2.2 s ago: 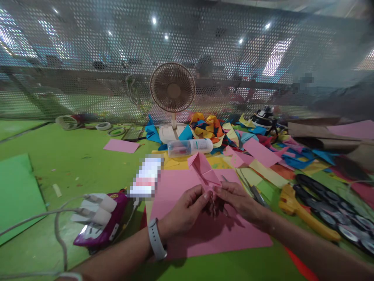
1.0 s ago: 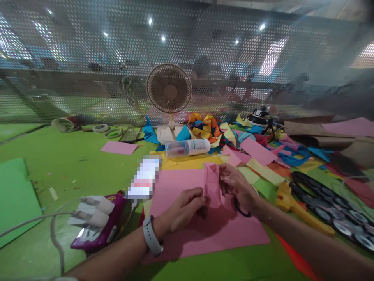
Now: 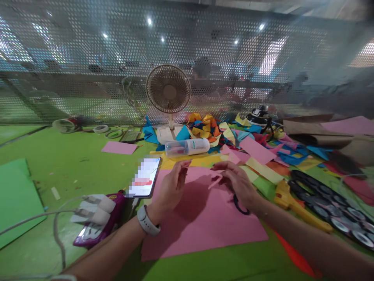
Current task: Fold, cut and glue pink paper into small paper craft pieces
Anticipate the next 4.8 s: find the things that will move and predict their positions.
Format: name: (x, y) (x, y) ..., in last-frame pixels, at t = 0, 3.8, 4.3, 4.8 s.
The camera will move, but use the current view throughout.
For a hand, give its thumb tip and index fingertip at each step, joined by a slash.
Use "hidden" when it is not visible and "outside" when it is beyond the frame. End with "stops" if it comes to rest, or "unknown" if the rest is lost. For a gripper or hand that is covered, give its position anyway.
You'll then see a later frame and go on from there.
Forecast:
black water bottle with white band: (259, 120) (257, 118) (262, 134) (276, 179)
left hand: (187, 171)/(191, 164) (177, 188)/(190, 178) (178, 187)/(191, 177) (186, 189)/(197, 173)
right hand: (220, 171)/(216, 168) (253, 112)/(261, 107) unknown

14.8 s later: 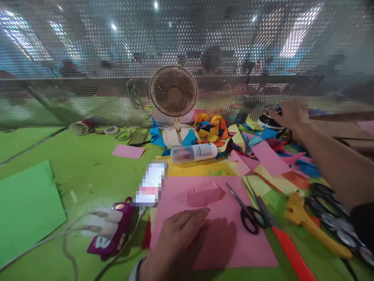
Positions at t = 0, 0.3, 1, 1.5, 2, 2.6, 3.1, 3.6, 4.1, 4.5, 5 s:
small folded pink paper: (206, 194) (206, 194) (215, 192) (213, 207) (212, 211) (212, 220) (214, 223) (217, 226) stops
left hand: (203, 227)/(210, 211) (193, 220)/(197, 205) (211, 204)/(220, 202) (205, 228)/(213, 225) (202, 214)/(199, 208) (198, 230)/(212, 224) (203, 240)/(216, 233) (212, 244)/(216, 238) (211, 243)/(216, 230) (209, 242)/(216, 223) (207, 241)/(217, 221)
right hand: (268, 110)/(280, 107) (266, 112)/(279, 105) (244, 171)/(238, 153) (218, 210)/(211, 193) (227, 209)/(219, 198) (222, 214)/(215, 216) (217, 214)/(216, 214) (217, 208)/(218, 210) (216, 207)/(217, 209) (215, 206)/(218, 209) (216, 209)/(218, 210)

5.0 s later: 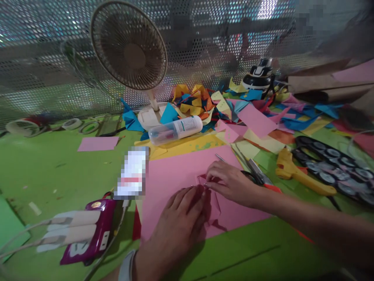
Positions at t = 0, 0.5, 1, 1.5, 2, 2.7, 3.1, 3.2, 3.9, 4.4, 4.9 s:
left hand: (200, 217)/(208, 196) (204, 218)/(207, 206) (207, 222)/(211, 212) (207, 222)/(212, 213) (208, 222)/(212, 207) (205, 217)/(212, 200) (205, 216)/(213, 197) (205, 216)/(213, 197) (204, 216)/(214, 197) (204, 215)/(213, 197) (207, 214)/(212, 196)

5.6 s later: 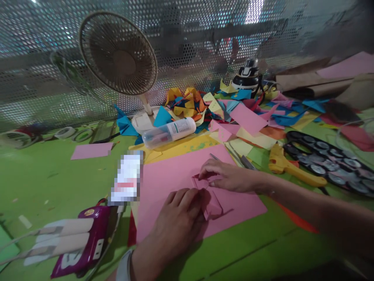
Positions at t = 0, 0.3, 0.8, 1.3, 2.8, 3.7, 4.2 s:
small folded pink paper: (208, 197) (208, 198) (208, 197) (208, 197) (208, 199) (203, 203) (198, 206)
left hand: (202, 214)/(208, 196) (202, 214)/(208, 197) (201, 214)/(207, 197) (202, 215)/(208, 197) (202, 195)/(195, 216) (254, 193)/(234, 214) (290, 196)/(281, 209)
right hand: (212, 184)/(201, 181) (211, 182)/(201, 181) (210, 183)/(202, 183) (206, 179)/(202, 180) (210, 184)/(202, 182) (207, 156)/(203, 153) (198, 152)/(194, 152)

